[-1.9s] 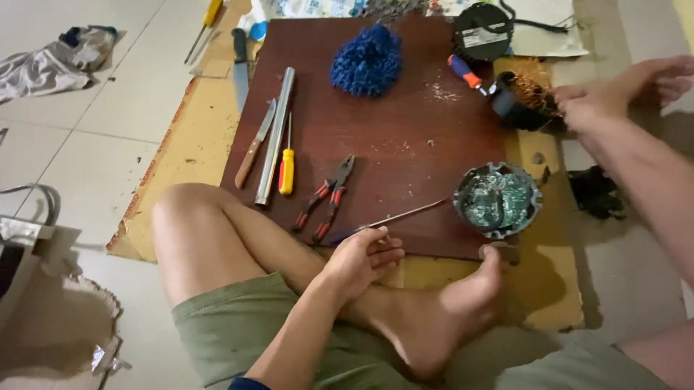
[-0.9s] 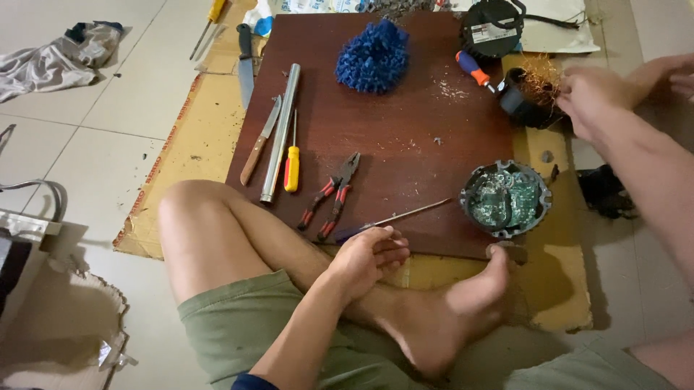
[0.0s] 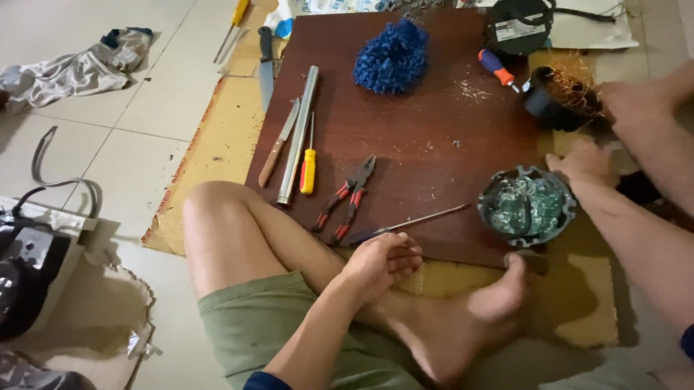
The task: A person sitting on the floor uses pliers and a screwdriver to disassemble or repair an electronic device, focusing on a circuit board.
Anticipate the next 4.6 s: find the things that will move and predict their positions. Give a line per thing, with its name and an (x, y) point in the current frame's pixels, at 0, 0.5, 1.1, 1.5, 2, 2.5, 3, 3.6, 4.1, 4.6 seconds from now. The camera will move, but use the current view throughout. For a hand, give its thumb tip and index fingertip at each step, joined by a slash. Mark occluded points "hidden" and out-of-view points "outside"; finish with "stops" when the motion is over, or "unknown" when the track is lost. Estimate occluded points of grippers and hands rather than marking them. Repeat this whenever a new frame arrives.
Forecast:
round dark metal housing: (527, 206) (527, 206) (527, 206) (527, 206) (527, 206) (527, 206) (527, 206) (512, 210) (507, 220) (486, 222)
green circuit board: (528, 206) (528, 206) (528, 206) (528, 206) (528, 206) (528, 206) (528, 206) (512, 213) (507, 224) (490, 228)
blue-handled screwdriver: (408, 224) (408, 224) (408, 224) (408, 224) (408, 224) (408, 224) (408, 224) (392, 219) (427, 257) (444, 248)
left hand: (403, 234)/(411, 243) (404, 234)/(412, 245) (407, 235)/(416, 246) (413, 242)/(421, 243) (426, 255)/(429, 265) (414, 245)/(420, 249) (407, 242)/(411, 245) (383, 238)/(378, 229) (419, 269)/(432, 259) (438, 271)/(444, 260)
right hand: (548, 157)/(568, 155) (579, 164)/(560, 166) (594, 90)/(579, 82) (547, 183)/(535, 173) (430, 265)/(428, 257) (546, 152)/(553, 152) (552, 158)/(553, 151) (541, 201)/(544, 179) (539, 216)/(538, 188) (525, 228)/(523, 209)

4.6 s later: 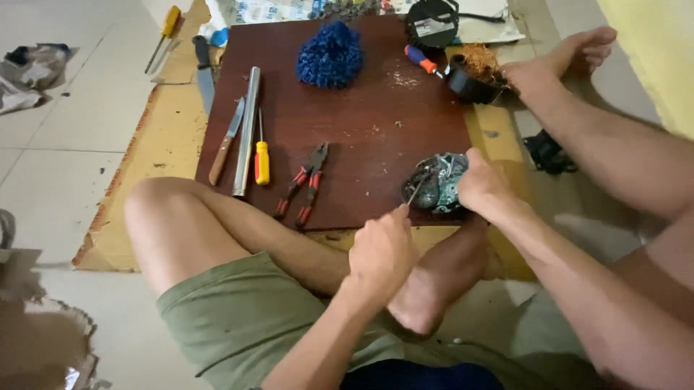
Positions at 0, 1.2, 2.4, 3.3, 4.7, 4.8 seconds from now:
round dark metal housing: (438, 184) (440, 196) (429, 204) (439, 198) (437, 201) (429, 195)
green circuit board: (442, 186) (440, 196) (429, 206) (439, 199) (431, 209) (430, 198)
blue-handled screwdriver: (406, 208) (379, 213) (379, 207) (334, 187) (341, 193) (341, 193)
left hand: (404, 227)/(407, 220) (369, 215)/(381, 215) (371, 212)/(384, 212) (337, 210)/(335, 191) (450, 154)/(429, 176) (416, 148)/(397, 178)
right hand: (471, 183)/(466, 170) (453, 178)/(444, 165) (428, 169)/(425, 173) (449, 153)/(461, 154) (437, 187)/(435, 209) (445, 180)/(440, 205)

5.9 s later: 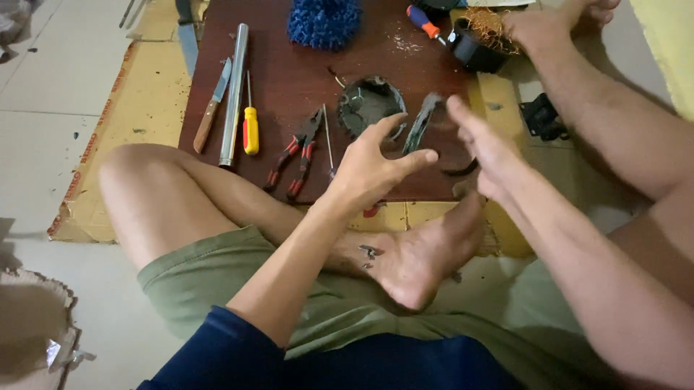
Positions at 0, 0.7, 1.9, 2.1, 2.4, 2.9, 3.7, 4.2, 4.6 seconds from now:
green circuit board: (419, 128) (412, 185) (430, 202) (422, 189) (411, 196) (408, 194) (434, 160) (434, 161) (422, 168)
short black cable: (462, 171) (461, 209) hidden hidden (440, 193) (435, 192) (447, 118) (445, 134) (393, 133)
flat gray fragment: hidden hidden (350, 126) (301, 67) stops
left hand: (433, 157)/(406, 117) (410, 159)/(423, 143) (349, 124)/(349, 121) (374, 114)/(364, 117) (406, 179)/(392, 185) (390, 187)/(393, 192) (357, 172)/(364, 182) (427, 131)/(400, 137) (385, 153)/(382, 155)
right hand: (442, 99)/(454, 133) (427, 155)/(426, 160) (439, 199)/(431, 171) (429, 194)/(419, 170) (427, 205)/(407, 184) (424, 204)/(408, 188) (453, 171)/(438, 163) (442, 177)/(428, 181) (450, 159)/(470, 141)

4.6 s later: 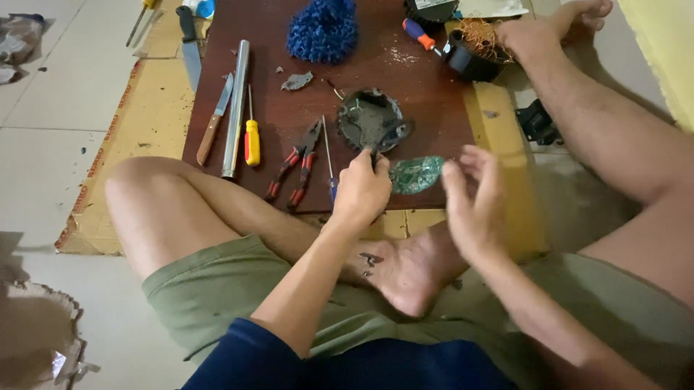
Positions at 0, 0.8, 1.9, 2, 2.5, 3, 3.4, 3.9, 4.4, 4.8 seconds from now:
green circuit board: (418, 174) (464, 161) (459, 165) (458, 166) (459, 164) (458, 165) (456, 164) (454, 165) (437, 180) (444, 176)
red and black pliers: (299, 160) (299, 160) (299, 160) (299, 160) (299, 160) (299, 160) (299, 160) (299, 160) (303, 155) (315, 152)
short black cable: (388, 141) (473, 156) (472, 159) (471, 160) (470, 157) (470, 158) (467, 157) (464, 156) (435, 179) (447, 170)
left hand: (380, 161)/(378, 162) (365, 231)/(349, 232) (351, 260)/(356, 253) (345, 269)/(355, 258) (353, 272)/(354, 269) (405, 188)/(402, 172) (464, 290)/(464, 291) (426, 211)/(423, 200) (308, 179)/(287, 161) (315, 161)/(304, 159)
right hand: (443, 164)/(463, 147) (489, 153)/(485, 144) (487, 158)/(484, 154) (488, 159)/(485, 153) (489, 157)/(485, 153) (483, 155)/(479, 157) (482, 158)/(480, 154) (470, 161)/(471, 152) (441, 163)/(431, 161) (468, 143)/(439, 150)

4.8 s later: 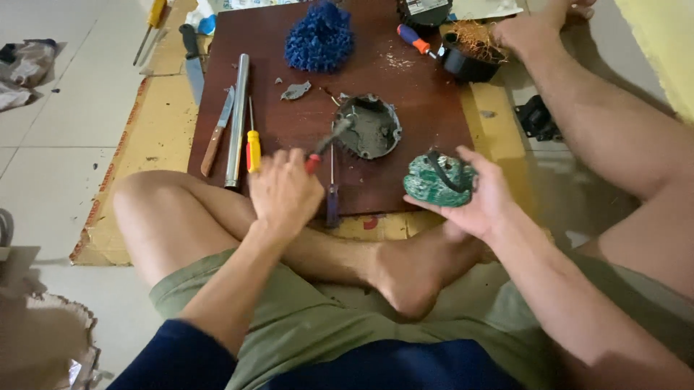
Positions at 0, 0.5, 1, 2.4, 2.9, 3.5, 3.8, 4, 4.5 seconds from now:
green circuit board: (439, 181) (432, 192) (424, 191) (418, 193) (421, 199) (427, 131) (447, 142) (440, 141) (446, 140)
red and black pliers: (312, 161) (370, 201) (391, 193) (383, 208) (382, 214) (417, 155) (440, 169) stops
short black cable: (442, 174) (422, 211) (401, 218) (365, 176) (375, 189) hidden hidden hidden hidden
left hand: (313, 171)/(303, 169) (372, 210)/(358, 190) (393, 210)/(374, 194) (401, 222)/(392, 229) (402, 241)/(406, 236) (444, 167)/(406, 168) (445, 191)/(419, 181) (438, 190)/(408, 176) (437, 192)/(416, 180)
right hand: (461, 148)/(434, 155) (455, 158)/(418, 165) (442, 159)/(435, 176) (395, 203)/(413, 168) (394, 227)/(404, 173) (406, 218)/(418, 198) (435, 201)/(451, 199) (447, 195)/(451, 206) (430, 209)/(441, 208)

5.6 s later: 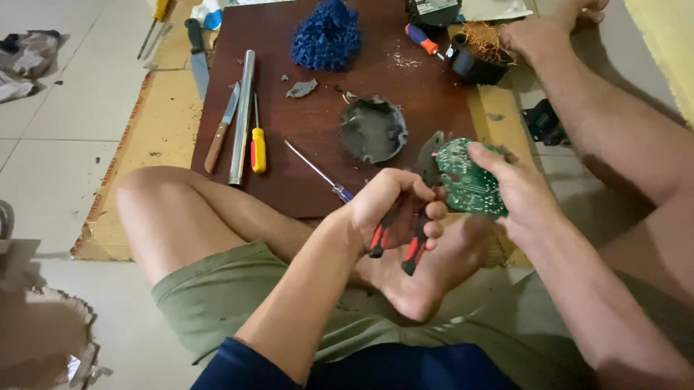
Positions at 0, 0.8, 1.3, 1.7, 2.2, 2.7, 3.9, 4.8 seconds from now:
green circuit board: (473, 178) (439, 148) (439, 155) (439, 155) (439, 155) (442, 165) (429, 174) (421, 174)
red and black pliers: (409, 200) (379, 197) (321, 198) (310, 202) (314, 201) (290, 161) (289, 169) (357, 192)
short black cable: (501, 155) (447, 185) (543, 158) (541, 97) (489, 49) stops
left hand: (429, 194)/(435, 202) (386, 201)/(408, 195) (331, 195)/(349, 187) (313, 197)/(317, 186) (317, 192)/(322, 191) (307, 176)/(290, 168) (321, 187)/(289, 170) (347, 205)/(351, 178)
right hand: (461, 144)/(462, 157) (441, 145)/(451, 154) (537, 139)/(530, 145) (542, 83)/(535, 87) (410, 171)/(443, 130) (435, 157)/(441, 159) (430, 188)/(439, 162) (425, 187)/(423, 167)

